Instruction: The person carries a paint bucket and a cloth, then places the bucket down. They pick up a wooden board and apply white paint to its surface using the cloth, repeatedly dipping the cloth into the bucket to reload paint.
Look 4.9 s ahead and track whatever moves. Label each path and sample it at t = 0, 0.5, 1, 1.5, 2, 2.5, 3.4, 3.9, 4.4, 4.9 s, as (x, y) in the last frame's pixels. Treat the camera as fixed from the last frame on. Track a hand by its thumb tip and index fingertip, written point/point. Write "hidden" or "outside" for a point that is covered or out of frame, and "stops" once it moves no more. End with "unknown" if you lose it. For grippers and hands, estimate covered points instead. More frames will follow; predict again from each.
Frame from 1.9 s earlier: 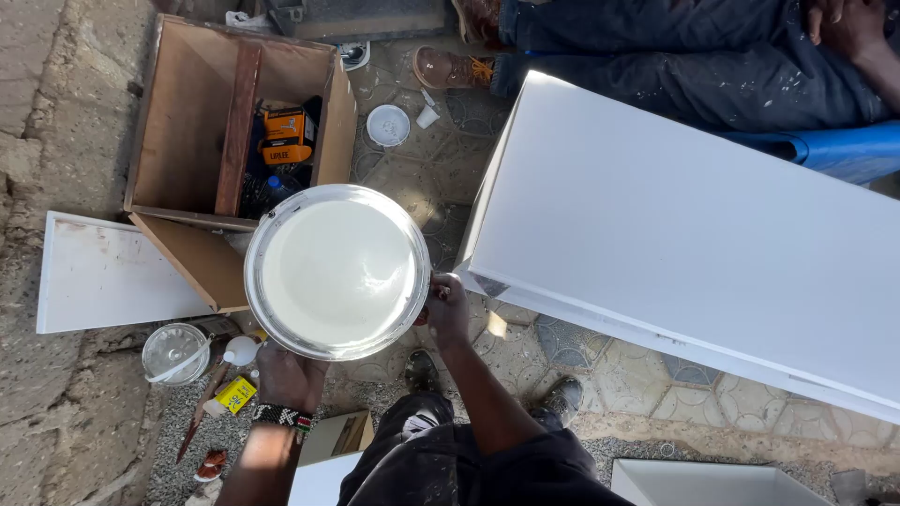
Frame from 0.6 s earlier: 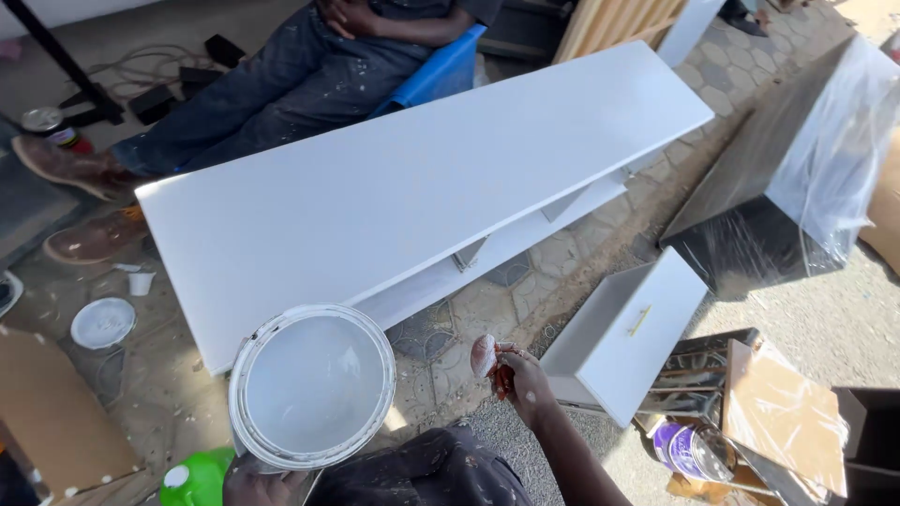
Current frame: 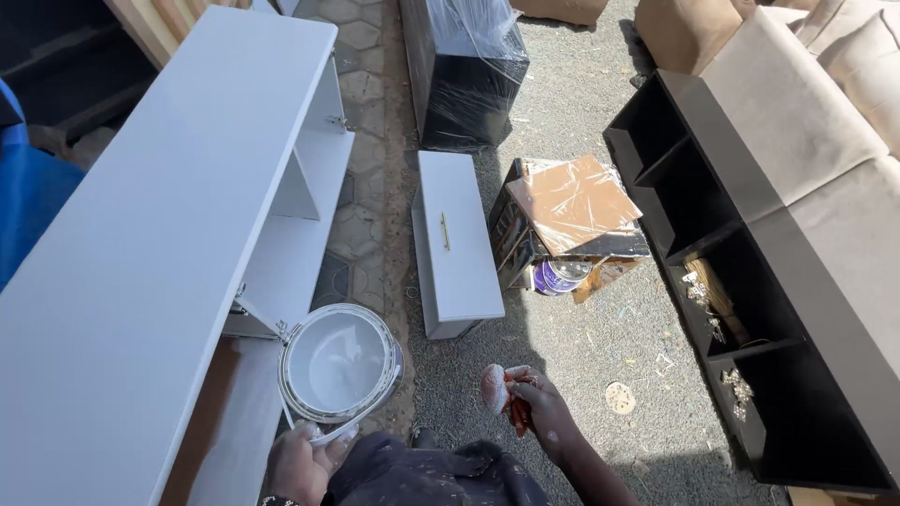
open white paint bucket: (339, 364) (463, 360) (613, 375) (787, 458) outside outside outside stops
paint-soaked red cloth: (501, 394) (573, 499) (704, 480) outside outside outside outside outside outside outside
left hand: (312, 430)/(322, 411) (428, 392)/(433, 387) (574, 396)/(573, 393) (759, 440)/(758, 431) outside outside outside outside outside outside
right hand: (506, 386)/(501, 387) (590, 505)/(589, 494) (714, 497)/(707, 476) outside outside outside outside outside outside outside

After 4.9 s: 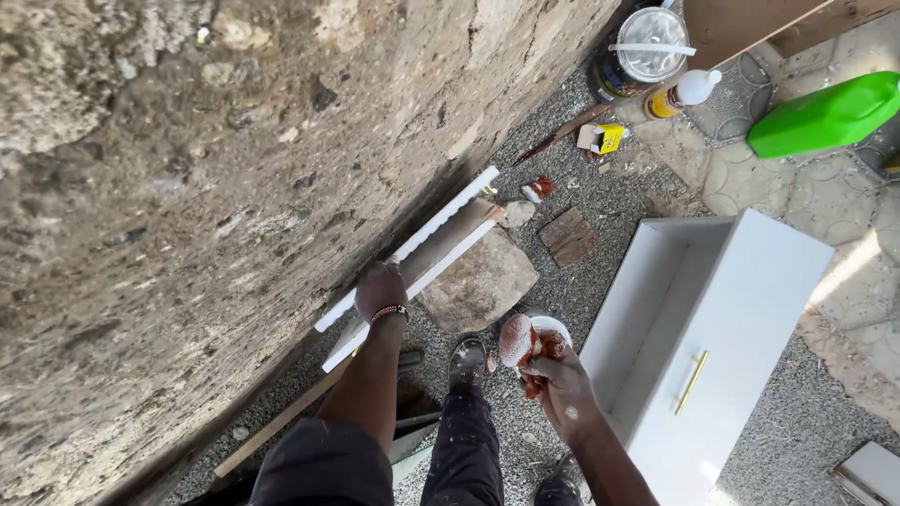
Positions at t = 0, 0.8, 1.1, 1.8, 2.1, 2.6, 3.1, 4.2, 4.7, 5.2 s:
paint-soaked red cloth: (522, 344) (549, 377) (538, 379) (531, 370) (540, 373) (623, 447) outside outside outside outside
white ribbed wooden board: (408, 249) (406, 242) (410, 246) (409, 243) (421, 241) (502, 218) outside outside outside outside
left hand: (395, 260)/(387, 273) (404, 275)/(410, 260) (403, 284)/(408, 269) (400, 245)/(396, 224) (413, 248)/(418, 245) (516, 221)/(495, 218) outside outside outside outside
right hand: (525, 370)/(522, 335) (550, 406)/(556, 375) (540, 404)/(535, 377) (535, 396)/(532, 365) (544, 400)/(546, 370) (625, 481)/(634, 444) outside outside outside outside

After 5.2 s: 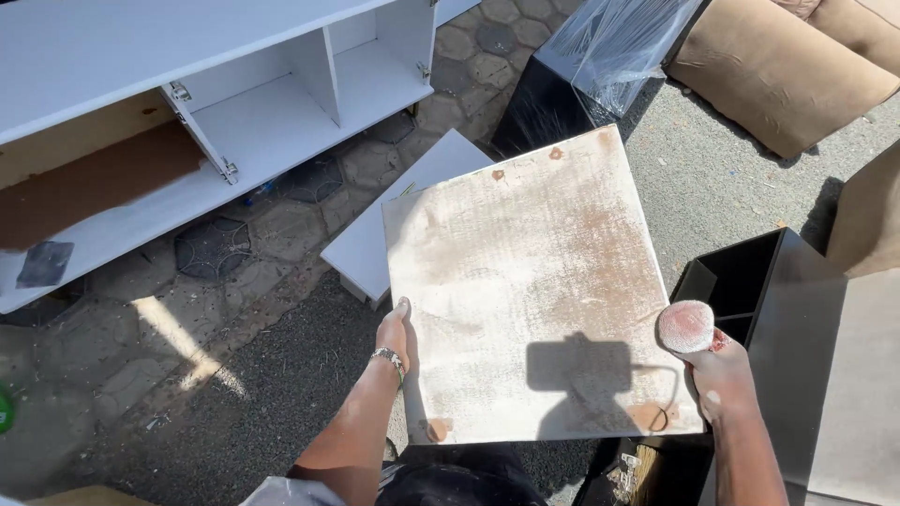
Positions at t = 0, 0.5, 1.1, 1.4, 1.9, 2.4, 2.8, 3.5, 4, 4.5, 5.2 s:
paint-soaked red cloth: (688, 327) (616, 332) (597, 316) (593, 315) (556, 322) (509, 336) (484, 370) outside outside outside outside
white ribbed wooden board: (532, 298) (517, 284) (526, 257) (528, 252) (535, 257) (531, 266) stops
left hand: (405, 300)/(400, 318) (452, 244)/(431, 259) (466, 224)/(453, 226) (446, 270)/(424, 276) (441, 321)/(434, 310) (441, 354)/(439, 354) (386, 452)/(390, 448) outside outside outside outside
right hand: (670, 343)/(675, 334) (600, 330)/(606, 341) (582, 315)/(585, 327) (582, 322)/(584, 324) (544, 321)/(543, 334) (505, 346)/(522, 327) (481, 384)/(488, 367) outside outside outside outside

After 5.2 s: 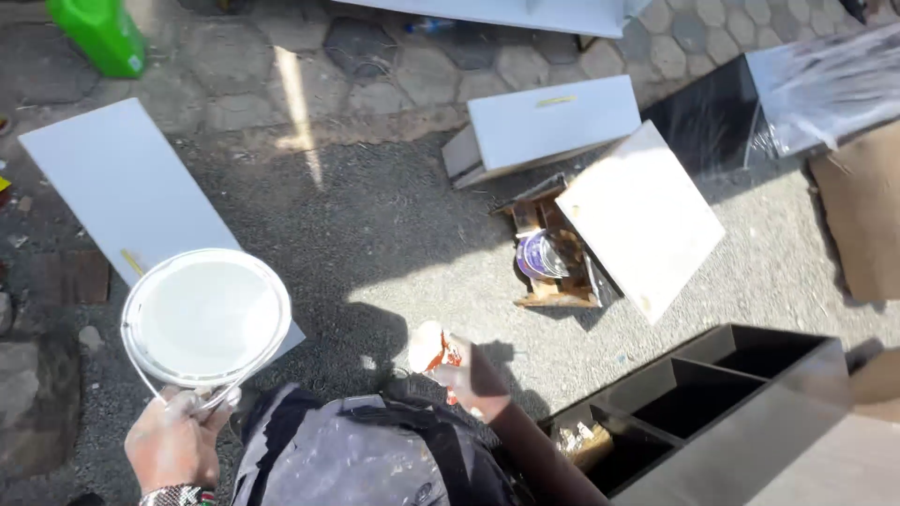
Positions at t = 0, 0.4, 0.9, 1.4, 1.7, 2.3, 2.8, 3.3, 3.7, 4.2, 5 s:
open white paint bucket: (207, 319) (452, 237) (474, 240) (465, 256) (461, 254) (483, 274) (526, 340) stops
paint-soaked red cloth: (435, 350) (545, 356) (514, 271) (518, 269) (546, 276) (498, 352) (491, 416) (522, 358) (511, 356) (513, 351) (515, 347)
purple-labelled paint can: (546, 254) (546, 254) (546, 254) (547, 259) (533, 263) (512, 335) stops
left hand: (203, 394)/(199, 389) (420, 281)/(421, 275) (456, 251)/(456, 252) (451, 266)/(446, 266) (446, 267)/(443, 264) (461, 288)/(455, 281) (497, 335)/(493, 335) (502, 340)/(486, 335) (493, 324)/(494, 326) (506, 325)/(504, 325) (508, 322)/(507, 326)
right hand: (424, 373)/(419, 353) (525, 360)/(527, 365) (506, 275)/(510, 273) (513, 272)/(528, 265) (538, 286)/(546, 278) (494, 360)/(502, 351) (487, 409)/(490, 418) (522, 357)/(525, 361) (510, 353)/(512, 355) (518, 352)/(514, 355) (514, 342)/(511, 346)

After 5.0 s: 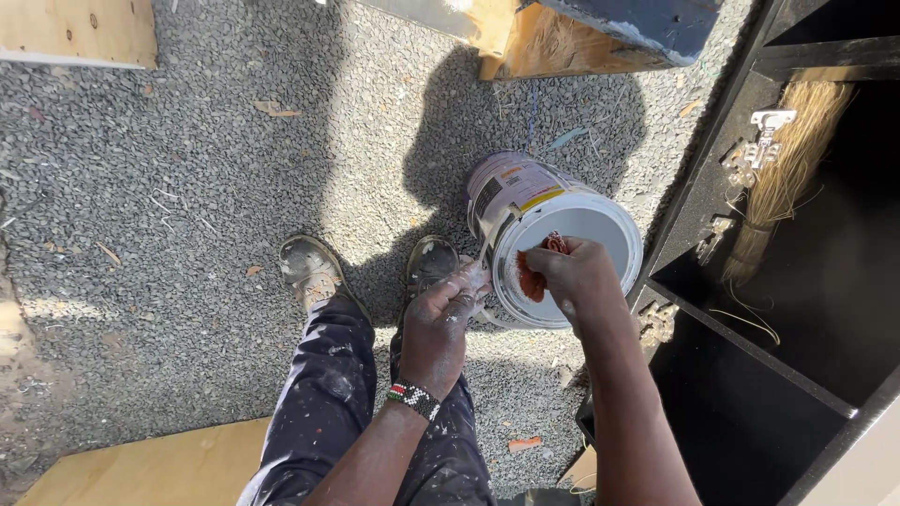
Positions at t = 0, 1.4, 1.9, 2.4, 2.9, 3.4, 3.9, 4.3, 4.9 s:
paint-soaked red cloth: (539, 267) outside outside outside outside outside (423, 229) (533, 240) (520, 237)
left hand: (472, 289)/(482, 269) outside unknown
right hand: (527, 260)/(530, 269) outside outside outside outside outside (418, 212)/(455, 200) (526, 244)/(535, 236) (528, 239)/(519, 243)

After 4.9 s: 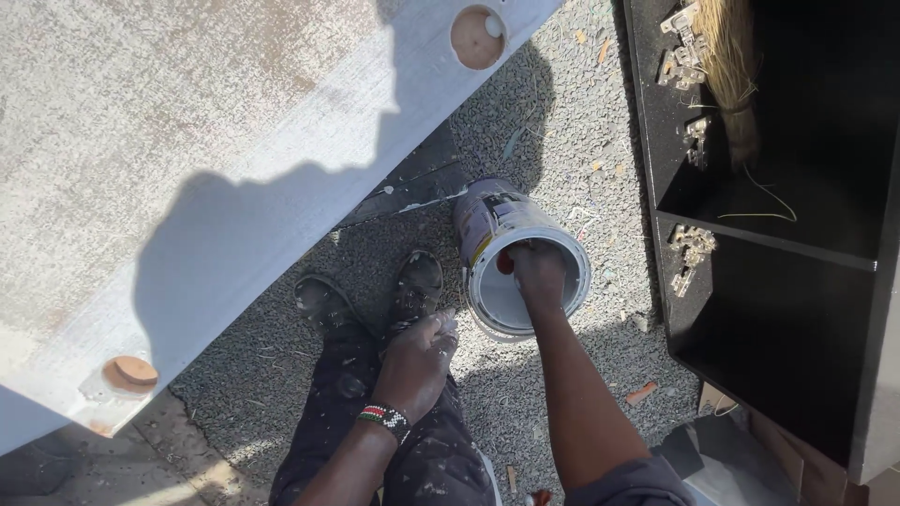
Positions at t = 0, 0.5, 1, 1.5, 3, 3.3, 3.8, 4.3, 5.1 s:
paint-soaked red cloth: (506, 261) (502, 292) (557, 284) (297, 4) (297, 85) (21, 376) (165, 135) (225, 36) hidden
left hand: (452, 335)/(456, 315) (468, 325)/(479, 309) (459, 343)/(483, 313) outside outside outside outside outside outside
right hand: (513, 259)/(508, 266) (514, 285)/(510, 282) (575, 264)/(539, 263) (299, 39)/(329, 40) (263, 91)/(266, 74) (59, 333)/(60, 304) (175, 140)/(183, 116) (203, 72)/(212, 55) outside

